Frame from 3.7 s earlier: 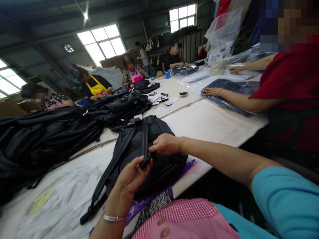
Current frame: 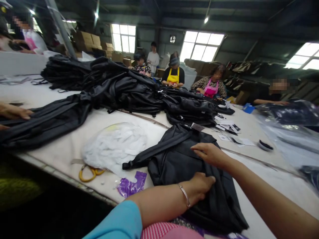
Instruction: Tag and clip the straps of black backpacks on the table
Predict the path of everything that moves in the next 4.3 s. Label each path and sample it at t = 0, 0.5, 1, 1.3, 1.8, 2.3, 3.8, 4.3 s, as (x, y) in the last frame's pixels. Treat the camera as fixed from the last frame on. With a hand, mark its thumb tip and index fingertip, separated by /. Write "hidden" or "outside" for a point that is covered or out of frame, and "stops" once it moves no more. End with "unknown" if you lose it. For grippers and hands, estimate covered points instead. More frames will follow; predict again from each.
black backpack: (192, 174) (188, 168) (185, 163) (190, 166) (200, 172) (194, 169) (189, 168) (189, 168)
white paper strip: hidden hidden (177, 147) (277, 184) (235, 185) hidden (204, 172) (203, 171)
right hand: (196, 152)/(189, 150) (129, 156)/(133, 151) (182, 147)/(181, 147) (271, 164)/(268, 165) (239, 189)/(237, 191) unknown

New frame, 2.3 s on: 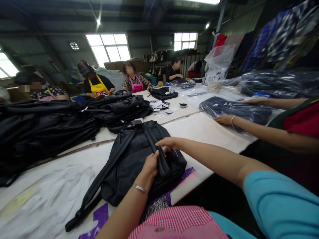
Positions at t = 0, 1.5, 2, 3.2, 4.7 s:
left hand: (160, 151)/(162, 152) (155, 152)/(155, 153) (155, 153)/(155, 155) (157, 154)/(157, 155) (158, 155)/(158, 156)

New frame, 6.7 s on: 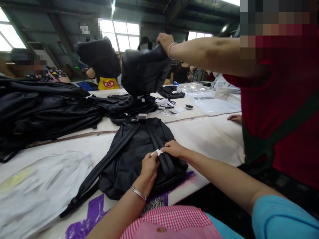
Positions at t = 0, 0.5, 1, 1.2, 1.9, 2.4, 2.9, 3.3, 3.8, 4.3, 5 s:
black backpack: (142, 158) (141, 158) (142, 158) (141, 158) (143, 157) (144, 157) (142, 161) (143, 159) (147, 163) (147, 165) (141, 169)
white paper strip: (158, 153) (153, 154) (158, 152) (160, 151) (163, 150) (155, 160) stops
left hand: (158, 151)/(156, 155) (158, 152)/(156, 156) (158, 152)/(154, 156) (158, 152)/(156, 154) (163, 151)/(162, 151) (146, 194)/(147, 175) (104, 176)/(102, 169) (99, 175)/(96, 171) (99, 129)/(102, 133) (110, 126)/(111, 128) (111, 171)/(114, 167)
right hand: (161, 149)/(168, 153) (155, 149)/(160, 150) (160, 145)/(163, 150) (162, 144)/(169, 152) (165, 149)/(170, 154) (162, 179)/(156, 167) (162, 182)/(155, 167) (158, 191)/(151, 177) (173, 188)/(164, 178) (107, 165)/(115, 160) (106, 137)/(112, 144)

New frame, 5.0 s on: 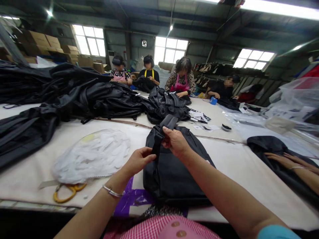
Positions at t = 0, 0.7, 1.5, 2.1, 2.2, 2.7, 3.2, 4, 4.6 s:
black backpack: (177, 166) (177, 165) (180, 165) (180, 168) (180, 168) (179, 169) (178, 168) (183, 167) (185, 165)
left hand: (156, 155)/(156, 154) (153, 172)/(148, 176) (149, 177)/(142, 184) (172, 144)/(170, 139) (175, 142)/(173, 138) (175, 152)/(171, 143) (170, 152)/(169, 145) (165, 137)/(162, 139) (157, 133)/(154, 138)
right hand: (164, 128)/(164, 135) (167, 131)/(167, 139) (165, 133)/(167, 141) (179, 123)/(179, 132) (180, 123)/(180, 131) (184, 121)/(185, 129) (182, 124)/(184, 131) (169, 130)/(167, 140) (160, 151)/(155, 149)

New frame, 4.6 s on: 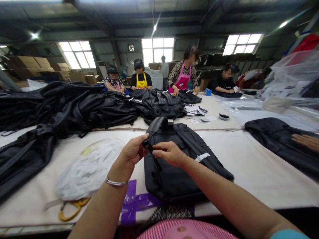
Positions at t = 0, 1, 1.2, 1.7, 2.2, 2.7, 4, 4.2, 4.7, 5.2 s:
black backpack: (182, 163) (181, 161) (181, 162) (180, 162) (180, 163) (179, 163) (178, 162) (178, 163) (171, 168) (175, 165)
left hand: (149, 136)/(147, 141) (155, 143)/(150, 153) (155, 143)/(154, 150) (157, 140)/(157, 146) (159, 142)/(157, 148) (158, 141)/(156, 147) (155, 135)/(154, 142) (152, 126)/(152, 133) (157, 117)/(155, 125) unknown
right hand: (153, 153)/(149, 153) (156, 156)/(156, 164) (156, 158)/(157, 163) (159, 155)/(155, 156) (159, 154)/(157, 154) (160, 151)/(161, 154) (151, 190)/(158, 203) (151, 180)/(154, 192) (164, 134)/(164, 137) (153, 150)/(149, 145)

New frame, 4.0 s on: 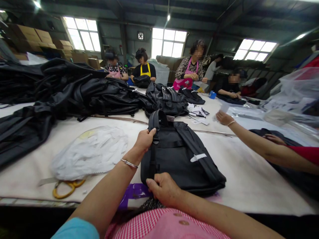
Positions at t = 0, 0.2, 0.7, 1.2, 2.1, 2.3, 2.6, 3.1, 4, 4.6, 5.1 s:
black backpack: (177, 158) (177, 159) (170, 162) (174, 160) stops
left hand: (157, 129)/(155, 136) (156, 119)/(155, 126) (163, 111)/(160, 118) unknown
right hand: (147, 180)/(152, 193) (149, 171)/(150, 182) (168, 129)/(167, 131) (154, 143)/(150, 137) (155, 146)/(146, 147) (155, 146)/(147, 148) (154, 147)/(148, 149) (155, 149)/(154, 153) (160, 142)/(154, 136) (162, 138)/(158, 135) (160, 141)/(155, 138)

